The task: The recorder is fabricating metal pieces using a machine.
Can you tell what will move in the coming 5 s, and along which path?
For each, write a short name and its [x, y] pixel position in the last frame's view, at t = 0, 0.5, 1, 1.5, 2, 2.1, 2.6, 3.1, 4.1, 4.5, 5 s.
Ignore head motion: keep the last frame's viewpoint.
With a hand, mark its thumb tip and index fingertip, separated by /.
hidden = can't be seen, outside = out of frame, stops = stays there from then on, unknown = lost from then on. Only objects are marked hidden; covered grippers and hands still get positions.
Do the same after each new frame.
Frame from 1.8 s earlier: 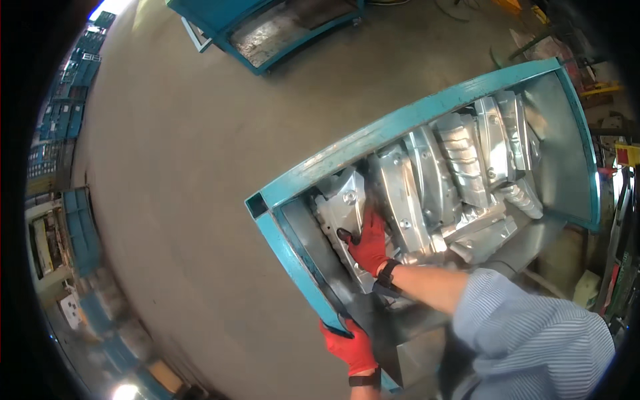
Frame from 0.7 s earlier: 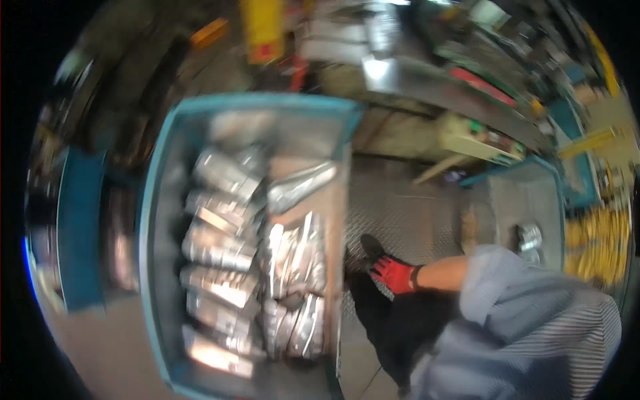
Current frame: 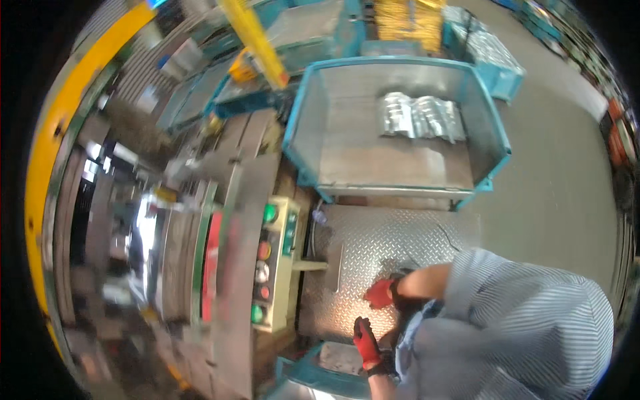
left hand: [366, 325]/[369, 320] [361, 265]/[364, 268] [320, 146]/[315, 146] [307, 113]/[300, 99] [294, 114]/[289, 101] [291, 116]/[286, 104] [295, 118]/[289, 106] [307, 106]/[302, 92] [305, 111]/[297, 100] [307, 109]/[301, 96] [309, 108]/[301, 95]
right hand: [379, 308]/[379, 301] [439, 261]/[442, 262] [412, 216]/[418, 219] [424, 163]/[430, 170] [424, 145]/[419, 153] [423, 143]/[416, 151] [416, 143]/[412, 146] [414, 137]/[424, 144] [399, 113]/[413, 118] [405, 115]/[412, 118] [409, 110]/[407, 100]

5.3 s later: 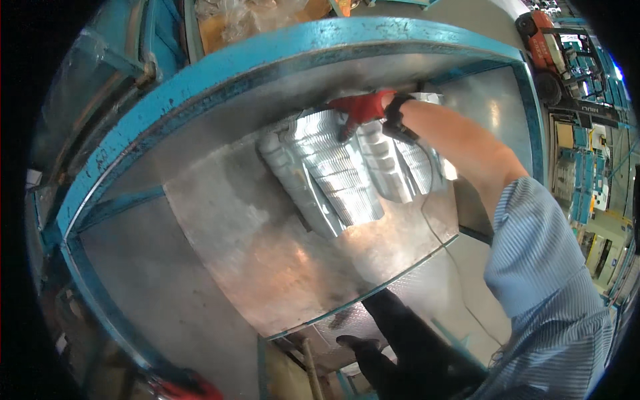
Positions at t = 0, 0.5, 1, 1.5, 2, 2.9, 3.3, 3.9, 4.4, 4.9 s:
stack of stamped metal pieces: [338, 170] [342, 168] [338, 170] [344, 173] [342, 172] [354, 201] [364, 252] [360, 253] stops
right hand: [350, 142]/[325, 109] [352, 137]/[334, 101] [339, 130]/[334, 107] [317, 115]/[326, 108] [312, 113]/[321, 105] [314, 151]/[329, 148] [328, 208]/[339, 200] [350, 221]/[342, 198] [378, 214]/[342, 212] [366, 213]/[343, 211]

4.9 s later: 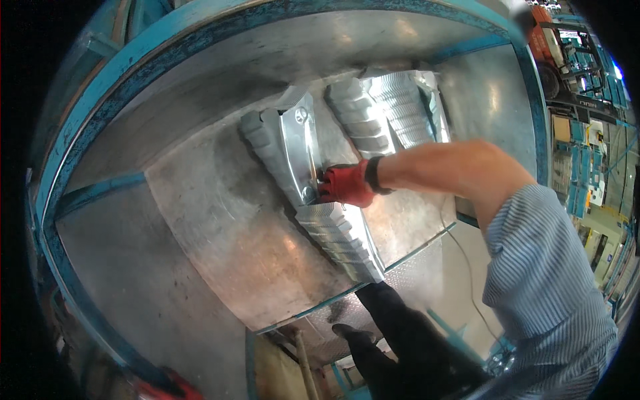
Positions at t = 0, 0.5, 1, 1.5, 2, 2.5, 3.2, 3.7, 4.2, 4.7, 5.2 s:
stack of stamped metal pieces: [342, 240] [338, 243] [344, 253] [347, 276] [395, 291] [451, 323] outside outside outside outside outside
left hand: [165, 354]/[131, 357] [163, 370]/[133, 368] [167, 368]/[136, 365] [175, 361]/[140, 358] [166, 353]/[130, 350] [359, 377]/[353, 350] outside outside outside outside outside
right hand: [353, 198]/[329, 197] [356, 222]/[337, 208] [357, 243]/[348, 224] [371, 284]/[359, 259] [440, 308]/[447, 273] [509, 315]/[504, 289] outside outside outside outside outside

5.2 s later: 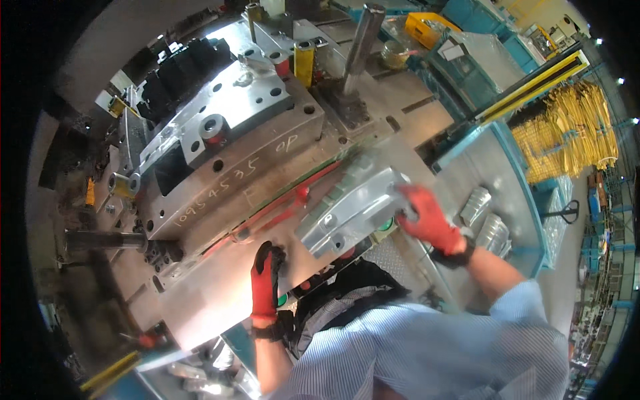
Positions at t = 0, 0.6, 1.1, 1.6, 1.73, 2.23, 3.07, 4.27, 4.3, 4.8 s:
stamped metal piece: hidden hidden hidden hidden hidden [346, 219] [346, 218] [204, 120] [204, 121] [205, 114]
left hand: [275, 256]/[277, 245] [285, 262]/[280, 249] [285, 262]/[279, 249] [281, 255]/[279, 244] [284, 253]/[281, 241] [260, 257]/[255, 244] [248, 280]/[229, 277] stops
right hand: [400, 222]/[398, 193] [350, 283]/[352, 279] [363, 268]/[356, 261] [364, 259]/[359, 256] [368, 258]/[366, 258] [364, 224]/[354, 183] [376, 227]/[332, 190] [234, 100]/[205, 98] [233, 100]/[205, 98] [241, 91]/[218, 90]

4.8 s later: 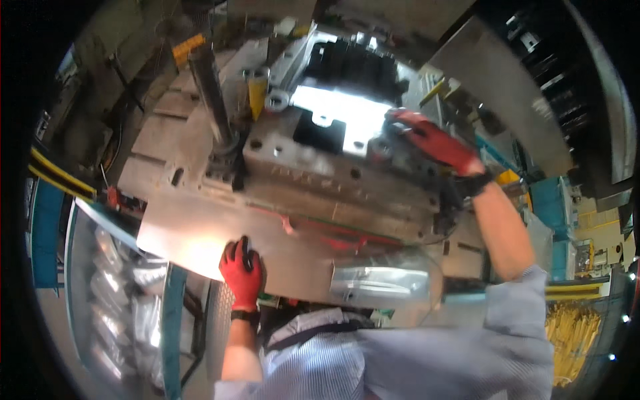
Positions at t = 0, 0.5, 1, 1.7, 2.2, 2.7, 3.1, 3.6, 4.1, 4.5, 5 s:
stamped metal piece: [348, 109] [348, 109] [348, 109] [348, 109] [348, 109] [348, 109] [348, 109] [366, 130] [373, 123] [250, 233] [165, 206]
left hand: [258, 255]/[248, 237] [234, 298]/[230, 287] [252, 292]/[249, 276] [256, 283]/[256, 271] [251, 284]/[256, 275] [255, 294]/[244, 290] [268, 199]/[261, 161] [330, 125]/[332, 89] [324, 139]/[325, 79] [225, 311]/[184, 267] [180, 245]/[146, 235]
right hand: [413, 139]/[400, 119] [438, 335]/[432, 329] [397, 319]/[397, 308] [380, 308]/[387, 296] [383, 307]/[385, 301] [388, 319]/[392, 310] [390, 303]/[403, 274] [376, 300]/[387, 261] [378, 298]/[387, 256] [382, 302]/[386, 259] [386, 305]/[394, 262]

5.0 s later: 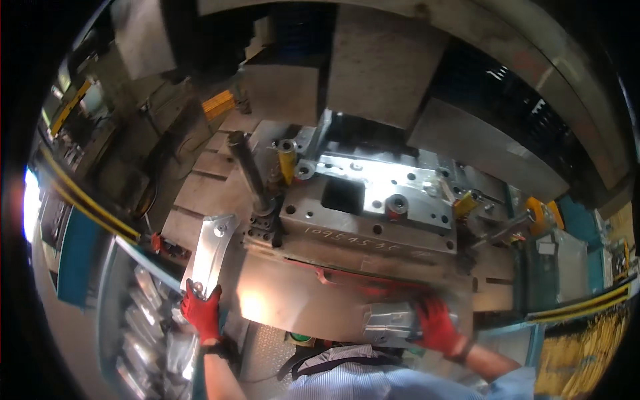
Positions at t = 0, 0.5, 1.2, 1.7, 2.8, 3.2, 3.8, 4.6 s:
stamped metal piece: [211, 256] [227, 235] [228, 245] stops
stamped metal piece: [405, 322] [422, 231] [369, 173] [365, 175] [378, 171] [378, 171] [378, 171] hidden
left hand: [225, 290]/[192, 279] [241, 271]/[208, 254] [298, 305]/[282, 291] [298, 305]/[282, 291] [286, 340]/[283, 328] [292, 334]/[291, 325] [298, 334]/[298, 320] [294, 335]/[294, 324]
right hand: [416, 343]/[421, 303] [433, 271]/[448, 209] [393, 194]/[386, 174] [401, 190]/[390, 172] [456, 356]/[456, 337] [427, 362]/[432, 354] [413, 349]/[420, 340] [420, 349]/[420, 347]

